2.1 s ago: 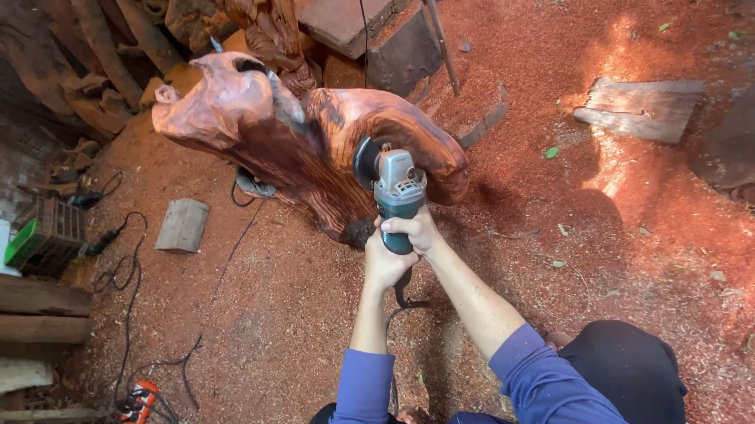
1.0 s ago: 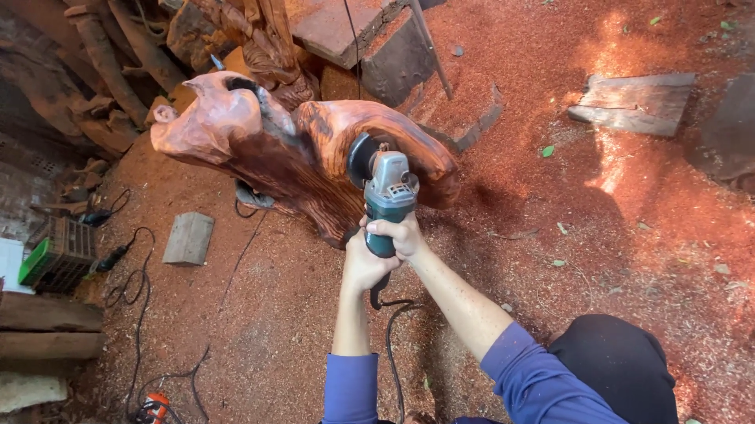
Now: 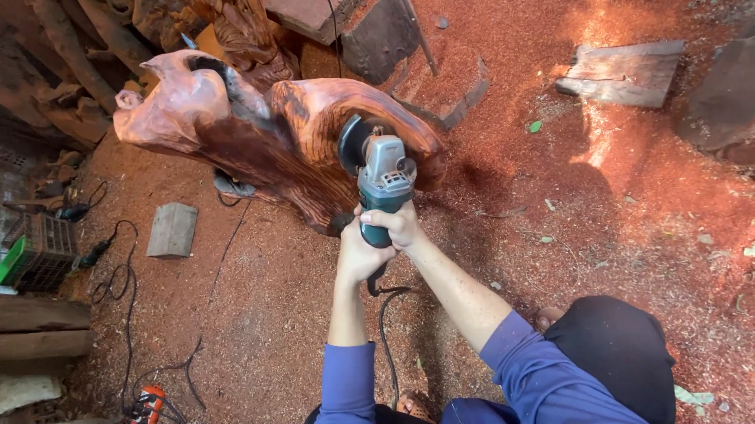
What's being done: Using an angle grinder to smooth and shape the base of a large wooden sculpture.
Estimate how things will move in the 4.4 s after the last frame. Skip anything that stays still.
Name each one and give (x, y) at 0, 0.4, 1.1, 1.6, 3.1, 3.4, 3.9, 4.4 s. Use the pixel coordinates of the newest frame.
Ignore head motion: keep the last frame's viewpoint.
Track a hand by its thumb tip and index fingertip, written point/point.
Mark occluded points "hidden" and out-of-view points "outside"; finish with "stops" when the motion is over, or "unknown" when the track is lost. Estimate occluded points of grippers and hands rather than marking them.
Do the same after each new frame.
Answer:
teal and silver angle grinder: (382, 179) (386, 179) (383, 183) (386, 183) (395, 185) (398, 182) (389, 185) (412, 196)
left hand: (401, 241)/(383, 221) (401, 242)/(382, 221) (403, 248)/(386, 227) (406, 247)/(387, 227) (407, 266)/(400, 241) (409, 266)/(402, 240) (416, 265)/(406, 241) (420, 266)/(412, 242)
right hand: (353, 221)/(361, 200) (356, 220)/(362, 205) (354, 223)/(363, 202) (356, 220)/(366, 201) (368, 214)/(377, 208) (364, 211)/(380, 203) (366, 219)/(380, 205) (378, 224)/(392, 206)

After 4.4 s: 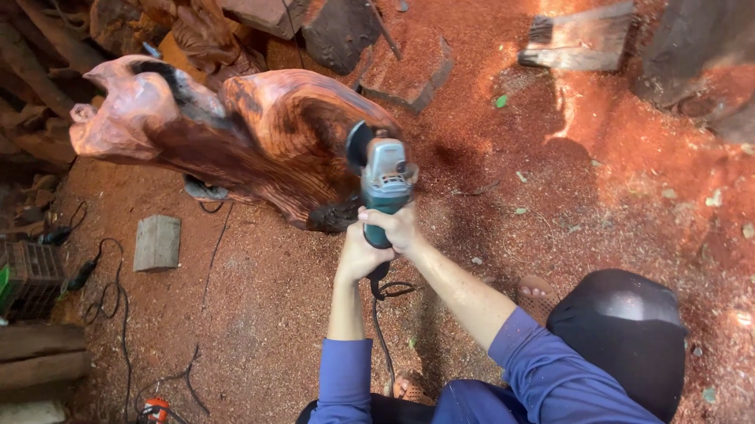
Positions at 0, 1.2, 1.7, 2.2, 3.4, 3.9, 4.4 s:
teal and silver angle grinder: (385, 184) (359, 181) (320, 166) (307, 168) (320, 171) (335, 165) (336, 175)
left hand: (401, 253)/(391, 230) (387, 249)/(374, 227) (358, 222)/(338, 206) (353, 232)/(333, 215) (355, 224)/(334, 210) (361, 220)/(343, 204) (365, 229)/(347, 216)
right hand: (353, 215)/(366, 196) (334, 218)/(345, 200) (303, 213)/(305, 184) (291, 214)/(297, 184) (301, 214)/(300, 185) (313, 210)/(314, 182) (319, 217)/(319, 196)

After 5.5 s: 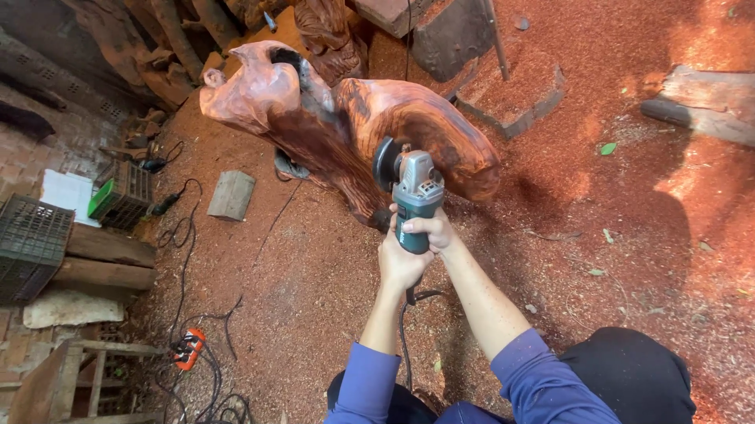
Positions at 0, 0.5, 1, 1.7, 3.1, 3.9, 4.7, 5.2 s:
teal and silver angle grinder: (416, 191) (413, 193) (413, 191) (407, 188) (301, 236) (149, 248) (282, 262) (384, 241)
left hand: (437, 245)/(414, 225) (432, 247)/(407, 225) (425, 247)/(404, 225) (421, 246)/(402, 227) (366, 259)/(342, 250) (219, 247)/(209, 251) (341, 294)/(317, 286) (403, 293)/(381, 267)
right hand: (400, 229)/(392, 201) (399, 230)/(388, 201) (388, 228)/(389, 196) (385, 228)/(384, 195) (316, 284)/(327, 244) outside (311, 320)/(313, 271) (357, 282)/(361, 249)

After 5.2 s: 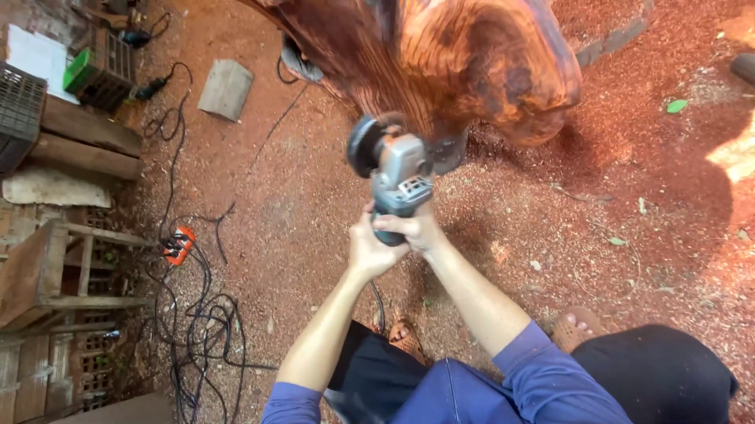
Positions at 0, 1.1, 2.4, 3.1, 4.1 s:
teal and silver angle grinder: (400, 180) (456, 113) (444, 135) (457, 133) (460, 139)
left hand: (408, 239)/(389, 208) (458, 180)/(439, 157) (455, 193)/(432, 161) (462, 195)/(440, 166) (470, 201)/(443, 163)
right hand: (364, 221)/(373, 185) (420, 147)/(431, 116) (411, 175)/(421, 141) (430, 172)/(426, 135) (427, 178)/(433, 143)

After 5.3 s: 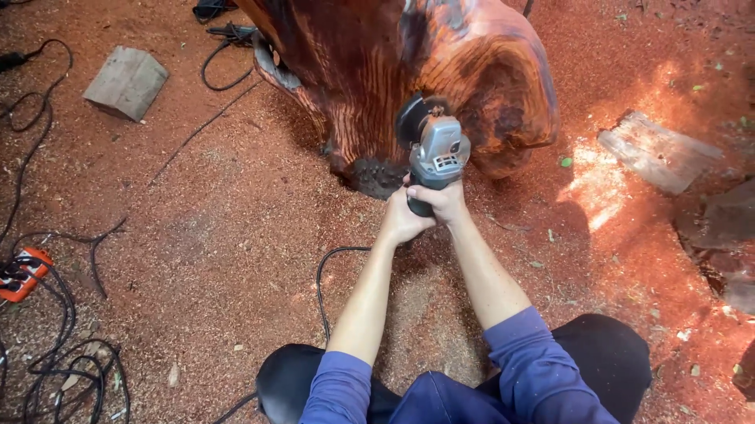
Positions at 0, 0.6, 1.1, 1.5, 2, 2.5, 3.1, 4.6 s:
teal and silver angle grinder: (436, 157) (440, 150) (448, 154) (460, 158) (449, 170) (451, 169) (443, 175) (446, 176)
left hand: (440, 219)/(429, 192) (444, 217)/(436, 193) (445, 217)/(425, 178) (459, 221)/(438, 193) (458, 223)/(436, 196) (454, 228)/(433, 200) (453, 231)/(434, 208) (455, 237)/(445, 212)
right hand: (398, 193)/(412, 173) (401, 189)/(418, 172) (412, 187)/(422, 168) (435, 189)/(437, 167) (428, 199)/(432, 173) (435, 200)/(431, 174) (424, 209)/(425, 182) (415, 204)/(431, 192)

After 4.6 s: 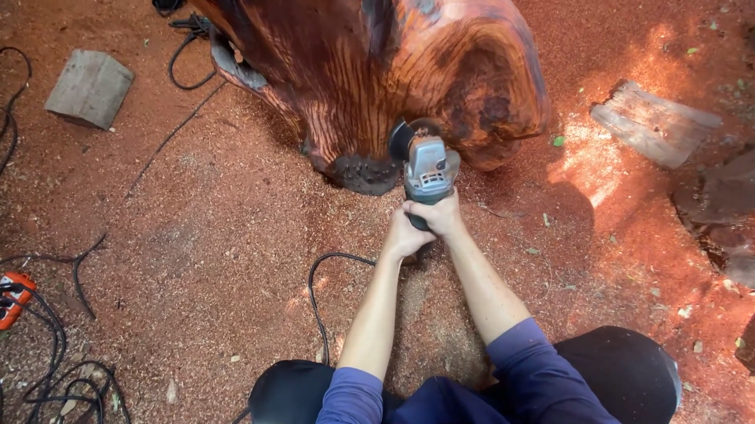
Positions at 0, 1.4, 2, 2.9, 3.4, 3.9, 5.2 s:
teal and silver angle grinder: (427, 175) (423, 181) (430, 181) (440, 185) (474, 176) (478, 168) (468, 192)
left hand: (441, 237)/(429, 211) (440, 240)/(431, 222) (444, 247)/(432, 225) (449, 255)/(439, 229) (470, 253)/(458, 222) (470, 255)/(461, 227) (463, 252)/(453, 224)
right hand: (397, 208)/(412, 194) (398, 211)/(411, 196) (402, 216)/(415, 202) (410, 218)/(425, 208) (436, 212)/(454, 202) (440, 207)/(459, 195) (436, 221)/(458, 208)

